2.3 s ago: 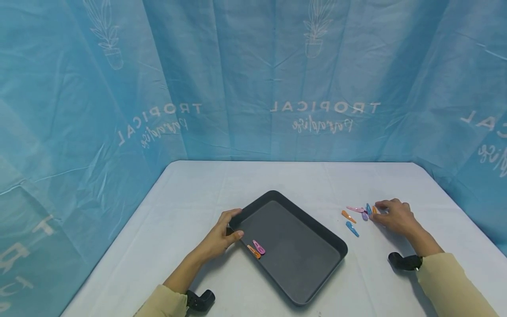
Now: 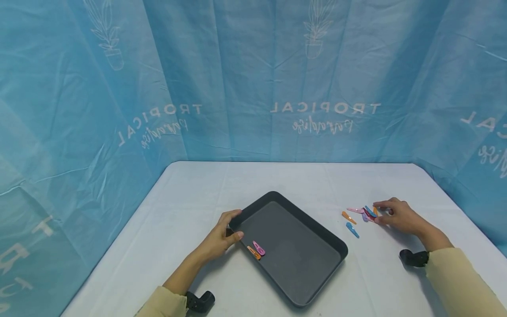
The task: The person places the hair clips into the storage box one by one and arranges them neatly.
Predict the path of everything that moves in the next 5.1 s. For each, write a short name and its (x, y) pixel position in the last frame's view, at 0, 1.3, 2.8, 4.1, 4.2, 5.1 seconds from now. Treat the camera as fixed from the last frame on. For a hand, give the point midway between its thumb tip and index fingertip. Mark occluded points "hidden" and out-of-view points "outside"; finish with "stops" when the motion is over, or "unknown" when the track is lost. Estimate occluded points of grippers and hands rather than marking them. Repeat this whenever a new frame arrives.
orange hair clip: (376, 211) (374, 209) (297, 210) (266, 234) (265, 236) (264, 244)
right hand: (366, 213) (364, 208) (290, 209) (259, 233) (257, 235) (256, 244)

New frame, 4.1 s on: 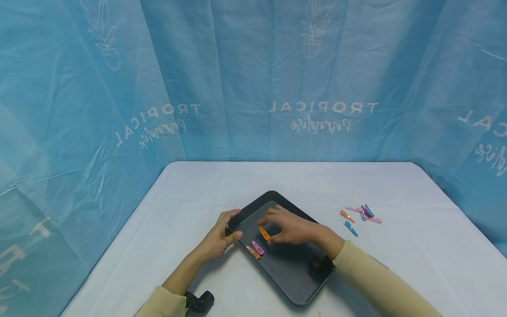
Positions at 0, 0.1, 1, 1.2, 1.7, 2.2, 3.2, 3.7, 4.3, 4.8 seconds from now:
orange hair clip: (265, 233) (264, 236) (263, 243) stops
right hand: (257, 233) (256, 235) (255, 243) (255, 244) (255, 244) (255, 241) (295, 210) (326, 204) (353, 201) (362, 206)

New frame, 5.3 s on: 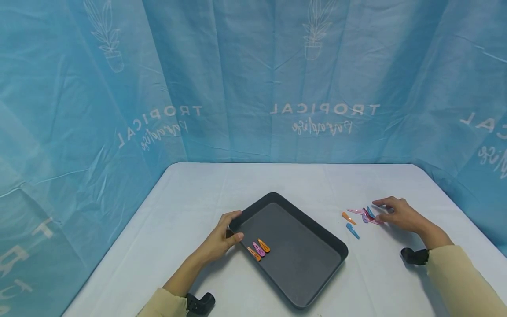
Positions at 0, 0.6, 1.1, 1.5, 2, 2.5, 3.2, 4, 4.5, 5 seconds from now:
blue hair clip: (371, 212) (371, 212) (370, 212) (371, 212) (371, 211) (372, 211) (374, 215) (373, 214) (368, 203) (348, 199)
right hand: (366, 211) (363, 212) (362, 212) (362, 213) (364, 211) (361, 211) (365, 213) (362, 212) (358, 202) (339, 198)

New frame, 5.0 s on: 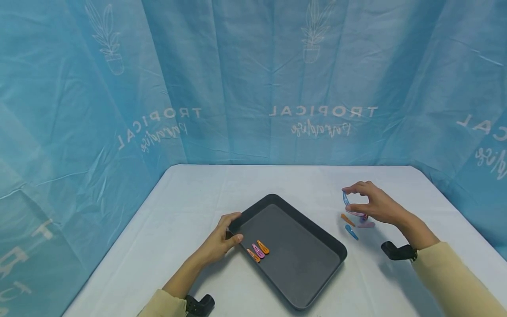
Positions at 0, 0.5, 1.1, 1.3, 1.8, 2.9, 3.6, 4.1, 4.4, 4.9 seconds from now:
blue hair clip: (346, 200) (319, 203) (291, 215) (284, 218) (271, 228) (266, 240) stops
right hand: (337, 200) (312, 203) (282, 213) (275, 217) (263, 226) (259, 240) (259, 243) (259, 243) (259, 242) (266, 225)

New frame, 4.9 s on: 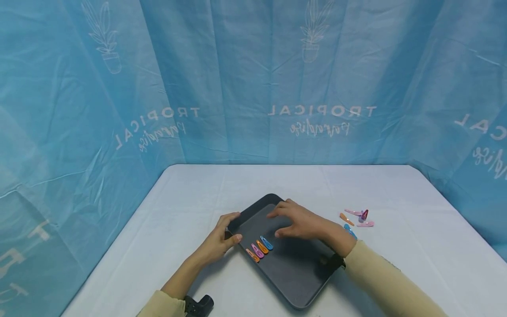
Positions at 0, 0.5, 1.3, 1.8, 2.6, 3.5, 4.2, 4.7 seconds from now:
red hair clip: (364, 215) (364, 215) hidden hidden (365, 213) (366, 213) (362, 207) (347, 200)
right hand: (265, 225) (292, 208) (340, 200) (354, 205) (358, 213) (357, 215) (353, 209) (339, 201)

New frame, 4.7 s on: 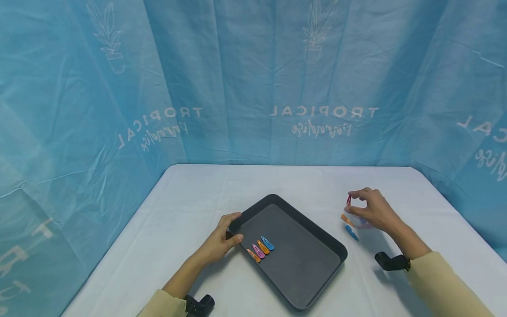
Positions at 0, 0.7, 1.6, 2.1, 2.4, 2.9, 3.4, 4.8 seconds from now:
red hair clip: (349, 201) (318, 198) (283, 210) (274, 225) (272, 229) (270, 236) stops
right hand: (340, 202) (310, 198) (275, 210) (266, 224) (264, 229) (263, 236) (263, 239) (263, 232)

